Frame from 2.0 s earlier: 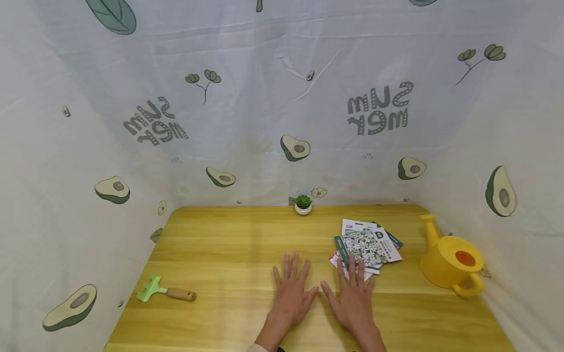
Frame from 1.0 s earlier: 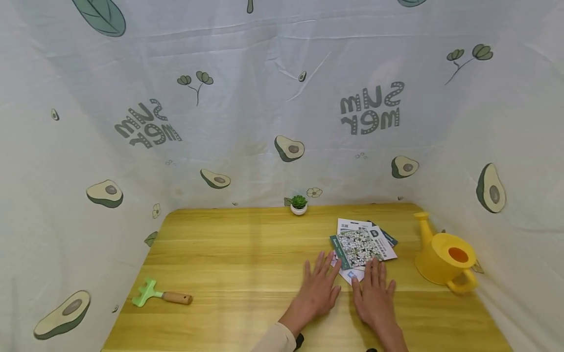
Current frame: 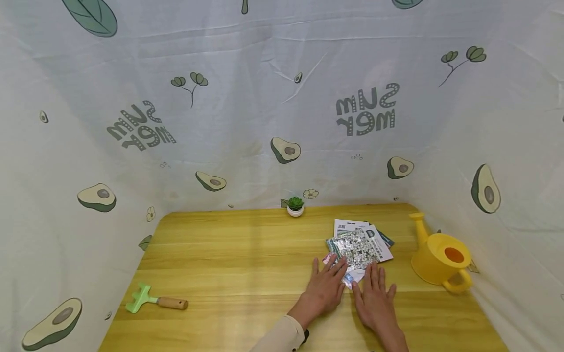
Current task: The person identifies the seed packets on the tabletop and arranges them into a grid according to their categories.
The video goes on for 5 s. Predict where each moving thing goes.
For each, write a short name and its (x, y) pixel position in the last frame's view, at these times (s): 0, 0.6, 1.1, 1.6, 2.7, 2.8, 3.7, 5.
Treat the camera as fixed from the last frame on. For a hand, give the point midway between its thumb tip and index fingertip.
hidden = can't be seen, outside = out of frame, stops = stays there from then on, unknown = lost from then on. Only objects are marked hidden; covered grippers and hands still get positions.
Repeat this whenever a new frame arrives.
white flower seed packet: (352, 249) (349, 251) (345, 251) (338, 249) (316, 252) (316, 253) (303, 264) (301, 271)
left hand: (358, 275) (353, 276) (349, 277) (347, 276) (338, 279) (337, 280) (329, 290) (322, 267)

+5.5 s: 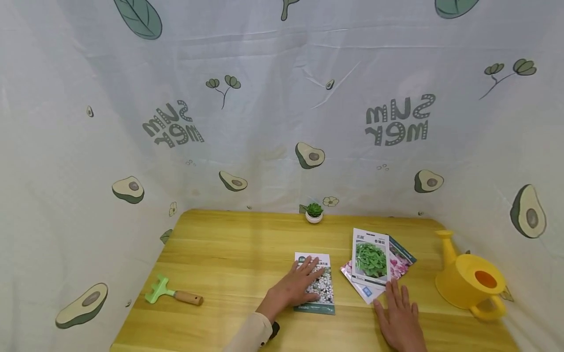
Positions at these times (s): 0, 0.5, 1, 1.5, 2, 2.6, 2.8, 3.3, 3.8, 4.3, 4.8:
white flower seed packet: (315, 283) (307, 286) (300, 289) (294, 291) (289, 295) (282, 300) (281, 302) (280, 305) stops
left hand: (334, 285) (326, 289) (319, 291) (314, 294) unknown
right hand: (393, 294) (393, 293) (393, 294) (393, 294) (392, 295) (393, 295) (393, 294) (393, 293) (393, 292) (391, 271) (381, 261)

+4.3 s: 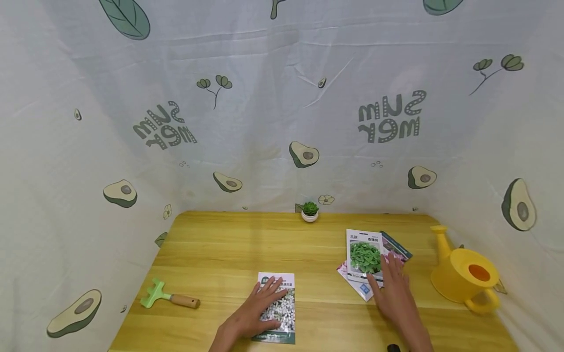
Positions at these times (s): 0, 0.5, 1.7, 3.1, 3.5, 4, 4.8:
green leafy vegetable seed packet: (365, 256) (364, 256) (356, 261) (348, 269) (345, 272) (342, 274) (338, 278)
right hand: (387, 267) (377, 258) (369, 265) (358, 273) (355, 275) (352, 277) (347, 282)

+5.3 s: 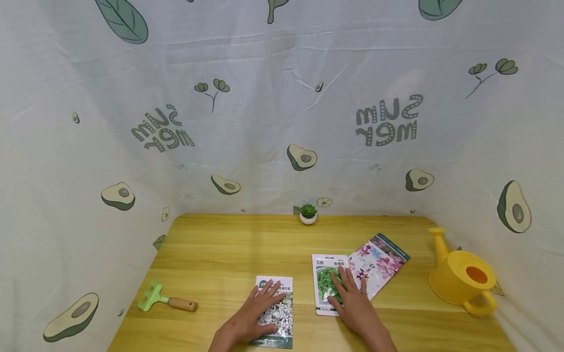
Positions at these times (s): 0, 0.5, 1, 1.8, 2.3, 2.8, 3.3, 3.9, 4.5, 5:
green leafy vegetable seed packet: (332, 284) (328, 288) (324, 292) (320, 299) (320, 303) (319, 305) (319, 308) (321, 310) (321, 310) (324, 313)
left hand: (294, 313) (293, 313) (293, 313) (293, 313) (293, 313) (295, 311) (296, 311) (297, 311) (297, 310) (311, 306)

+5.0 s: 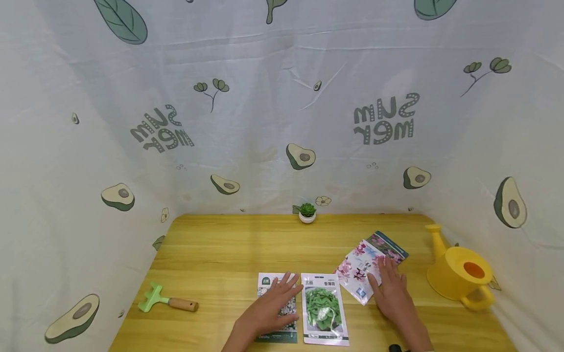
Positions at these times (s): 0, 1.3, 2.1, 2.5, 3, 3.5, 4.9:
pink blossom seed packet: (365, 270) (366, 265) (367, 263) (366, 260) (362, 256) (355, 253) (334, 246)
left hand: (312, 303) (379, 300) (379, 295) (375, 288) (368, 279) (358, 273) (332, 263)
right hand: (386, 269) (397, 261) (404, 259) (402, 259) stops

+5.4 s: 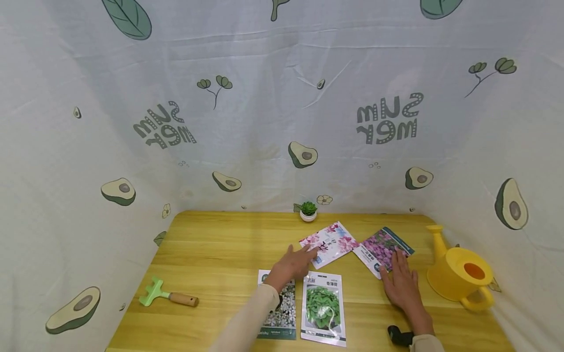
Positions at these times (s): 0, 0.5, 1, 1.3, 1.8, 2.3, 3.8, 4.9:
pink blossom seed packet: (329, 244) (322, 245) (317, 245) (312, 246) (306, 246) (298, 245) (281, 243) (278, 243)
left hand: (325, 258) (317, 258) (311, 258) (307, 260) (300, 260) (293, 261) (288, 270) (293, 269)

